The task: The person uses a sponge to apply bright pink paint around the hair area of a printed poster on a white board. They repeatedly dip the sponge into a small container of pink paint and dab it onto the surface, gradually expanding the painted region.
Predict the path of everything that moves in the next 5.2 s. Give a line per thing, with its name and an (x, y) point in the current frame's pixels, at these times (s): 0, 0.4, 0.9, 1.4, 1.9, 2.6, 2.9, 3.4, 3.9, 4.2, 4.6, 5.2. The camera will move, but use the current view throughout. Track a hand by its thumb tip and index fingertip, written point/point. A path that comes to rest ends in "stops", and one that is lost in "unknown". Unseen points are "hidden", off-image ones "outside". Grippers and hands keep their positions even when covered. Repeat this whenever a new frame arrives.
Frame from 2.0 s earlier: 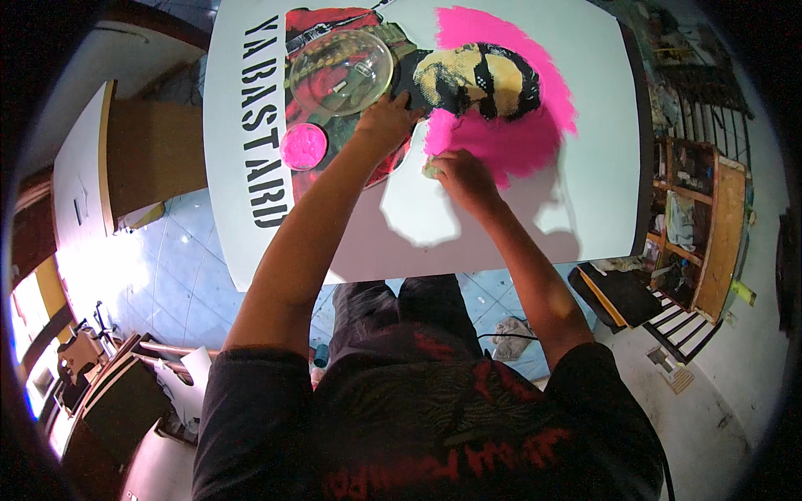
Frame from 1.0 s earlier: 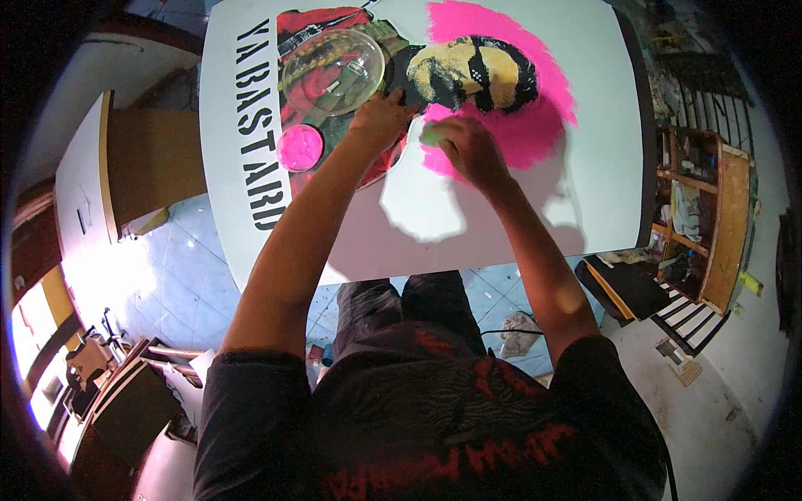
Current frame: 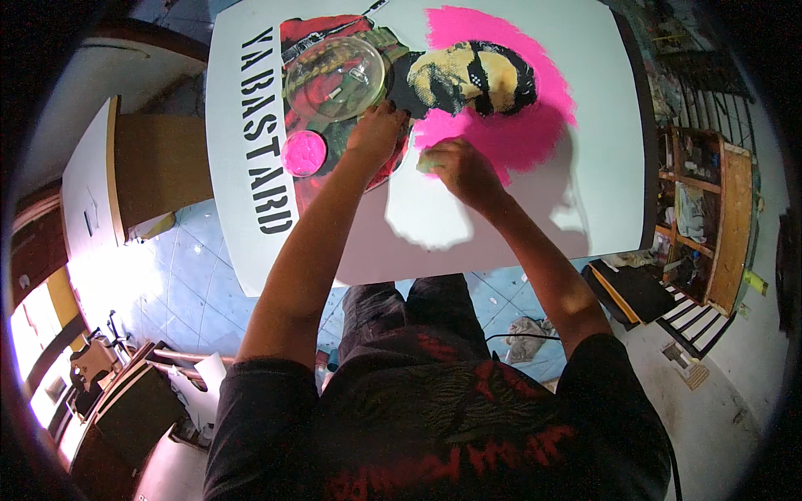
small green sponge: (426, 163) (416, 131) (420, 172) (409, 137) (423, 177) (424, 117) (409, 144) (426, 187) (413, 175) (425, 189) (409, 151) (452, 168)
left hand: (395, 126)/(404, 114) (389, 138)/(398, 125) (389, 144)/(397, 129) (388, 156)/(398, 128) (389, 160)/(398, 128) (387, 160)/(397, 129) (388, 159)/(397, 127) (389, 160)/(398, 129) (390, 161)/(398, 129) (390, 159)/(398, 127) (388, 157)/(397, 127) (384, 157)/(393, 129)
right hand: (433, 169)/(429, 164) (427, 132)/(419, 126) (430, 181)/(424, 176) (419, 141)/(414, 134) (434, 187)/(431, 181) (431, 123)/(425, 115) (418, 152)/(416, 149) (432, 189)/(427, 182) (420, 176)/(417, 174) (433, 201)/(428, 197) (417, 157)/(410, 150) (457, 176)/(452, 168)

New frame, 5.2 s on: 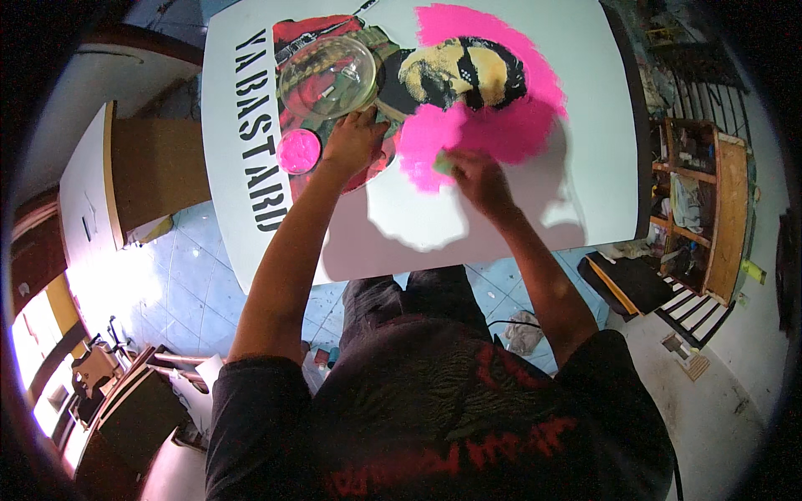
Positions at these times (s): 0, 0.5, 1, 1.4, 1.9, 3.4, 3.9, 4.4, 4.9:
small green sponge: (444, 163) (441, 172) (526, 136) (647, 226) (641, 346) (321, 135) (304, 139) (336, 140) (460, 153)
left hand: (377, 154)/(385, 126) (373, 150)/(382, 124) (376, 146)/(381, 121) (383, 143)/(382, 128) (344, 193)/(340, 166) (271, 343)/(260, 335) (275, 352)/(264, 344) (266, 340)/(256, 330) (333, 210)/(343, 184)
right hand: (448, 170)/(443, 163) (448, 179)/(440, 171) (542, 142)/(532, 136) (653, 239)/(647, 227) (641, 353)/(639, 341) (321, 131)/(327, 127) (307, 137)/(309, 131) (342, 129)/(342, 133) (468, 151)/(462, 140)

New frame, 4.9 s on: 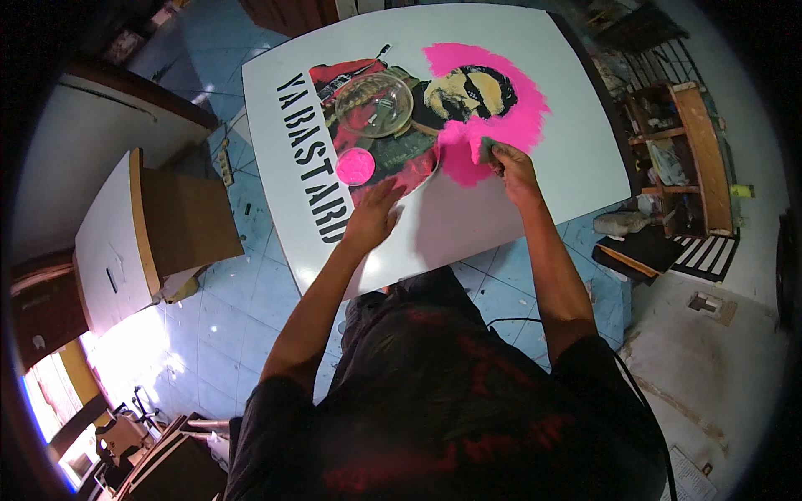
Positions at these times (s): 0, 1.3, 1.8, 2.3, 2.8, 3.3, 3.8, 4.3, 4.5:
small green sponge: (485, 150) (434, 170) (451, 193) (430, 166) (449, 198) (447, 171) (470, 184) (436, 169) (431, 172)
left hand: (392, 213)/(399, 189) (414, 181)/(427, 154) (414, 181)/(426, 153) stops
right hand: (491, 146)/(483, 141) (440, 173)/(435, 170) (458, 195)/(455, 193) (434, 168)/(429, 162) (459, 203)/(451, 197) (452, 175)/(447, 168) (477, 191)/(471, 180) (442, 179)/(437, 172) (437, 177)/(432, 172)

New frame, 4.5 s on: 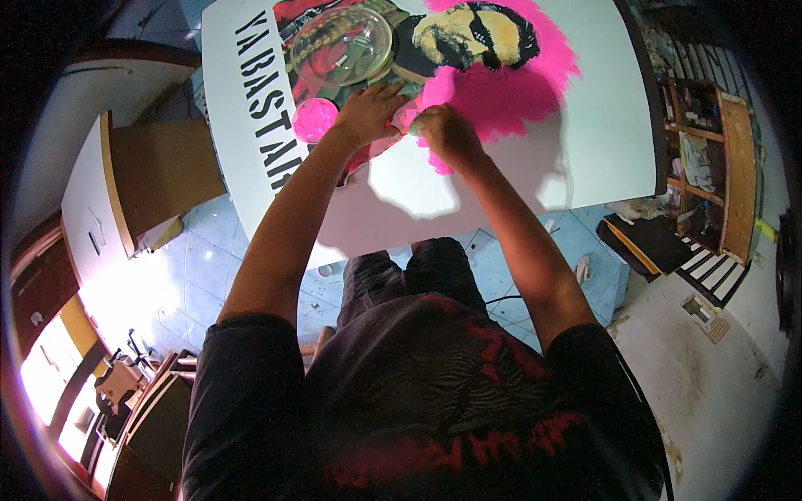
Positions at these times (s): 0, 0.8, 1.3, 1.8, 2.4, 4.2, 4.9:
small green sponge: (416, 127) (417, 141) (424, 163) (414, 156) (405, 144) (394, 178) (390, 172)
right hand: (423, 133)/(418, 126) (427, 152)/(424, 145) (427, 165)/(426, 161) (415, 159)/(416, 156) (407, 149)/(407, 148) (403, 188)/(396, 178) (400, 179)/(395, 174)

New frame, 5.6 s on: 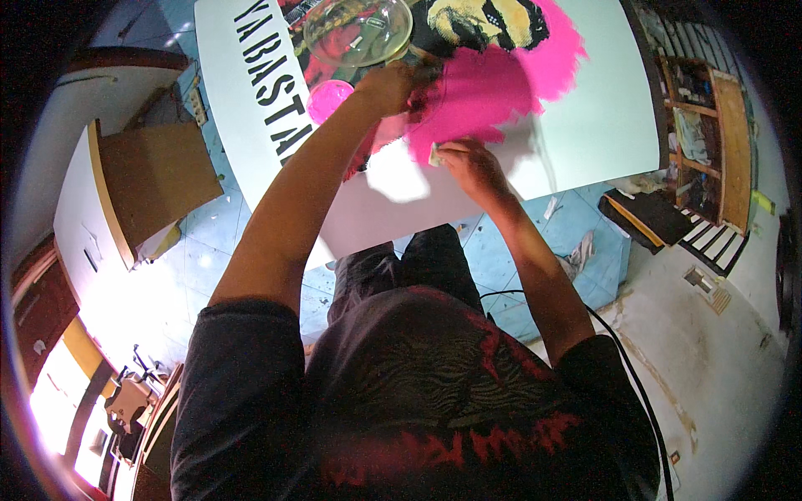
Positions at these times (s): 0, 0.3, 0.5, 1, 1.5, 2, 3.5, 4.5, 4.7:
small green sponge: (435, 154) (408, 162) (386, 180) (422, 157) (397, 137) (397, 165) (459, 171) (359, 84) (385, 84)
left hand: (413, 101)/(430, 75) (417, 106)/(433, 79) (417, 106)/(430, 77) (406, 107)/(427, 81) (409, 104)/(430, 80) (427, 103)/(443, 71) (394, 96)/(402, 75) (261, 317)/(252, 304) (259, 312)/(249, 300)
right hand: (446, 162)/(437, 151) (417, 177)/(408, 166) (398, 192)/(390, 181) (429, 165)/(423, 155) (405, 147)/(401, 144) (404, 167)/(398, 158) (458, 168)/(462, 157) (356, 82)/(368, 78) (389, 76)/(390, 80)

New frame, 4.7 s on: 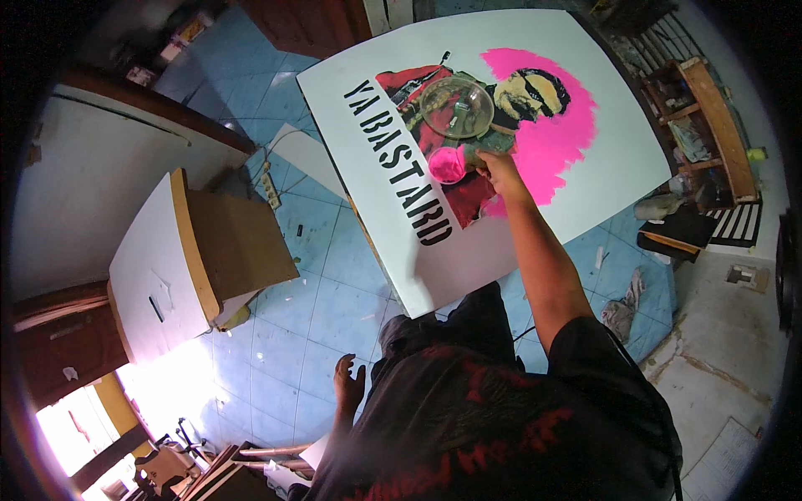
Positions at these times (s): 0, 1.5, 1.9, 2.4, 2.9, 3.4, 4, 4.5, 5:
small green sponge: (471, 157) (480, 163) (509, 188) (500, 199) (507, 190) (495, 199) (485, 210) (471, 223) (472, 228)
left hand: (363, 369)/(353, 356) (369, 334)/(362, 317) (442, 238)/(454, 221) (447, 232)/(462, 222) (461, 227)/(474, 208) (459, 222)/(475, 205) (448, 220)/(469, 207) (448, 220)/(474, 206) (451, 218)/(478, 203)
right hand: (474, 150)/(474, 153) (484, 159)/(484, 151) (514, 184)/(512, 177) (503, 200)/(505, 190) (511, 195)/(509, 185) (501, 201)/(496, 194) (490, 215)/(484, 210) (476, 228)/(470, 224) (477, 230)/(474, 226)

